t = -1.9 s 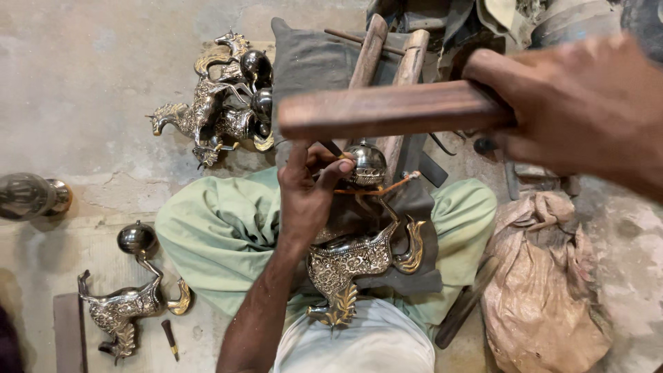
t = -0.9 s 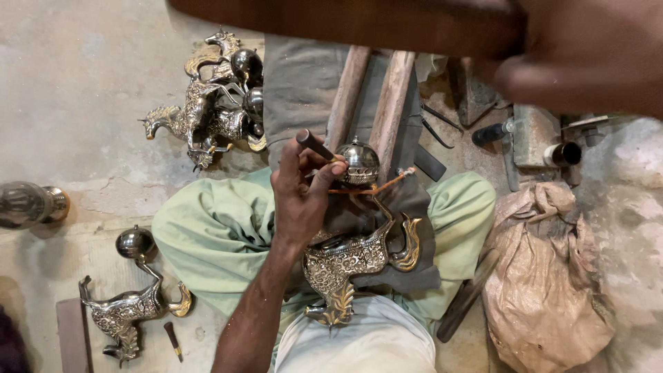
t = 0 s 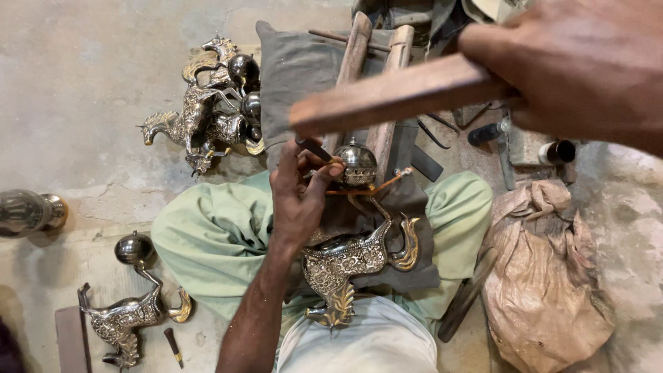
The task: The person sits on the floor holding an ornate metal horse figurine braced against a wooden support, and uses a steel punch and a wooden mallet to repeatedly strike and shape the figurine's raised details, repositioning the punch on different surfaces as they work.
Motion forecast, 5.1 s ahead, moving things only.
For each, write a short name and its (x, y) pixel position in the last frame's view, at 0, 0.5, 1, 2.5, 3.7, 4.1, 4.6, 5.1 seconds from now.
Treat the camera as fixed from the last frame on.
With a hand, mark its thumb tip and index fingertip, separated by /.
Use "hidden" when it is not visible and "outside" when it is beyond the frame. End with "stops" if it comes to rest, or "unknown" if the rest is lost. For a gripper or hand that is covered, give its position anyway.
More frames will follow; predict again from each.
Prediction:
wooden mallet stick: (409, 93) (405, 96) (394, 98) (433, 90) (448, 67) (421, 64) (462, 4) (389, 51)
steel punch: (316, 150) (317, 151) (317, 150) (338, 150) (347, 139) (341, 139) (338, 141) (335, 141)
left hand: (329, 163)/(320, 143) (332, 160)/(321, 145) (332, 164)/(320, 142) (349, 159)/(354, 137) (352, 158)/(350, 131) (349, 153)/(347, 125) stops
right hand: (508, 82)/(496, 63) (508, 96)/(497, 70) (499, 115)/(494, 81) (516, 74)/(509, 24) (530, 63)/(529, 10) (519, 64)/(514, 24) (521, 68)/(512, 27) (504, 71)/(485, 35)

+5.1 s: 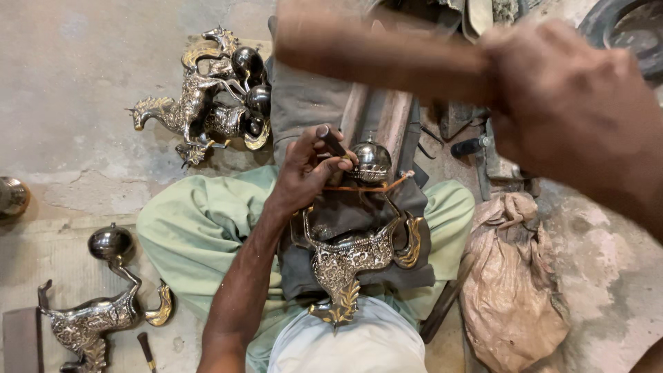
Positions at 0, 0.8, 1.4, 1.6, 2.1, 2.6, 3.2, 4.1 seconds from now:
wooden mallet stick: (399, 60) (436, 129) (364, 238) (377, 228) (354, 245) (380, 230) (406, 99) (436, 60)
steel punch: (333, 143) (282, 168) (245, 186) (235, 185) (351, 123) (324, 105) (348, 111) (353, 111)
left hand: (344, 158)/(343, 129) (343, 158)/(353, 148) (272, 197)/(248, 175) (242, 192)/(228, 167) (376, 164)/(358, 117) (340, 135)/(329, 98) (349, 144)/(347, 89) (351, 144)/(349, 88)
right hand: (502, 88)/(489, 55) (486, 141)/(487, 103) (375, 292)/(375, 234) (374, 280)/(368, 235) (348, 286)/(335, 257) (366, 261)/(367, 241) (423, 158)/(423, 118) (448, 119)/(437, 78)

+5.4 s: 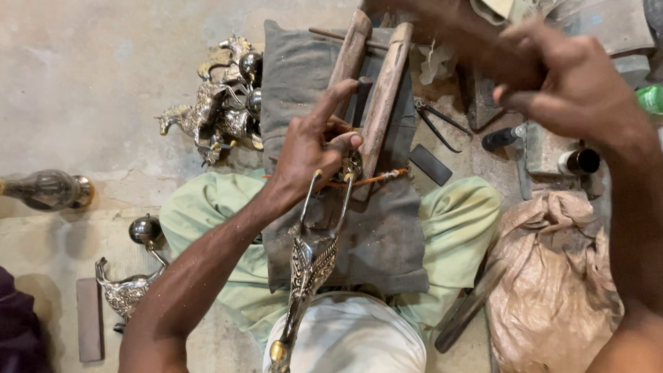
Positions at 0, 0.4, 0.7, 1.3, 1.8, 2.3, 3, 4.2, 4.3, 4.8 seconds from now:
wooden mallet stick: (471, 39) (493, 50) (447, 85) (469, 63) (483, 59) (450, 106) (451, 129) (446, 121) (478, 96) (488, 93)
steel punch: (362, 104) (363, 103) (365, 104) (366, 104) (366, 107) (365, 114) (370, 115) (372, 121) stops
left hand: (358, 137)/(353, 82) (359, 137)/(356, 82) (360, 138)/(357, 81) (362, 138)/(361, 82) (365, 141)/(363, 82) (358, 145)/(361, 90) (356, 147)/(370, 106) stops
right hand: (491, 97)/(496, 47) (502, 111)/(497, 79) (511, 120)/(500, 88) (499, 120)/(506, 73) (503, 134)/(514, 100) (491, 147)/(499, 111) (455, 170)/(470, 133) (465, 159)/(472, 131) (461, 161)/(469, 136) (463, 158)/(475, 135)

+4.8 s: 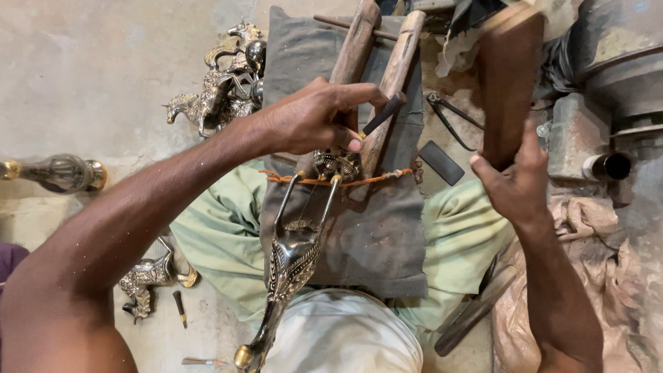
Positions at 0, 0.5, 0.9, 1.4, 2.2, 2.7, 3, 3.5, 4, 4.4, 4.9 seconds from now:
wooden mallet stick: (510, 88) (487, 97) (496, 88) (526, 87) (548, 81) (526, 81) (548, 79) (538, 77) (528, 71) (468, 109) (526, 149)
steel punch: (382, 116) (381, 115) (380, 114) (380, 114) (378, 114) (377, 116) (379, 114) (376, 115) (374, 115) (380, 121) (397, 122)
left hand: (361, 145)/(382, 104) (361, 146)/(382, 103) (359, 147)/(381, 104) (359, 145)/(380, 105) (361, 150)/(383, 100) (358, 151)/(382, 103) (361, 150)/(382, 101) (357, 150)/(377, 104) (359, 152)/(377, 105) (364, 158)/(387, 111) (375, 162)/(413, 117)
right hand: (478, 157)/(493, 133) (479, 153)/(493, 128) (479, 156)/(490, 124) (479, 148)/(499, 125) (484, 148)/(506, 122) (483, 146)/(505, 118) (485, 145)/(508, 119) (488, 145)/(511, 108) (491, 137)/(506, 104) (508, 140)/(518, 108) (519, 184)/(556, 149)

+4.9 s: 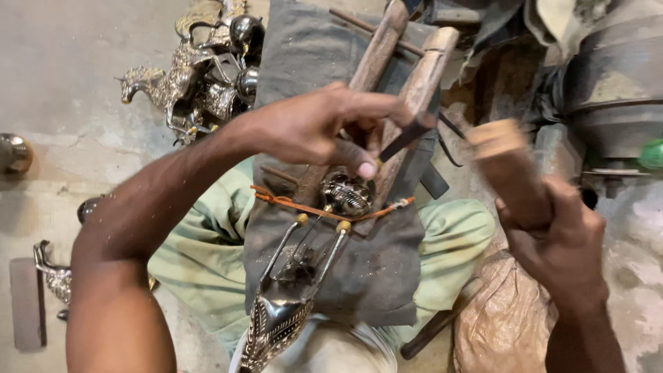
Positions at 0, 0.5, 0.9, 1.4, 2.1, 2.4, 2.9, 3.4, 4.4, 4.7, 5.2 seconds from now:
wooden mallet stick: (513, 176) (499, 174) (584, 144) (585, 109) (568, 106) (492, 140) (527, 121) (587, 114) (576, 151) (590, 115) (585, 90)
steel punch: (402, 141) (417, 163) (411, 158) (389, 138) (389, 139) (387, 140) (392, 137) (396, 135) (430, 137) (436, 140) (416, 118)
left hand: (374, 181)/(418, 137) (379, 190)/(434, 153) (379, 188)/(434, 148) (373, 178)/(403, 125) (371, 181)/(405, 128) (369, 181)/(406, 131) (367, 176)/(406, 128) (371, 173)/(413, 130) (393, 174)/(447, 132) (400, 175)/(455, 130) (393, 165)/(434, 110)
right hand: (501, 209)/(542, 182) (486, 219)/(517, 185) (521, 187)/(550, 164) (521, 172)/(540, 151) (509, 182)/(537, 132) (514, 179)/(533, 151) (517, 179)/(539, 162) (514, 191)/(544, 149) (584, 195)/(613, 170) (617, 159)/(641, 138) (624, 130)/(646, 91)

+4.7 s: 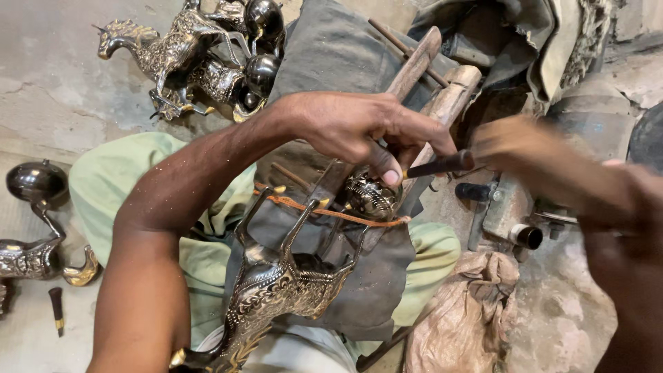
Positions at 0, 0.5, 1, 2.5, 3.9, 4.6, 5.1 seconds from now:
wooden mallet stick: (554, 168) (553, 146) (572, 116) (650, 127) outside outside (661, 85)
steel punch: (435, 167) (420, 143) (419, 142) (422, 142) (462, 176) (423, 136) (404, 143)
left hand: (396, 194)/(453, 161) (391, 183)/(436, 138) (390, 180)/(437, 133) (394, 180)/(448, 137) (422, 195)/(490, 166) (415, 178)/(455, 118) (415, 184)/(465, 121)
right hand: (569, 209)/(591, 195) (578, 185)/(600, 157) (578, 165)/(575, 156) (584, 180)/(597, 178) outside outside outside/(658, 134)

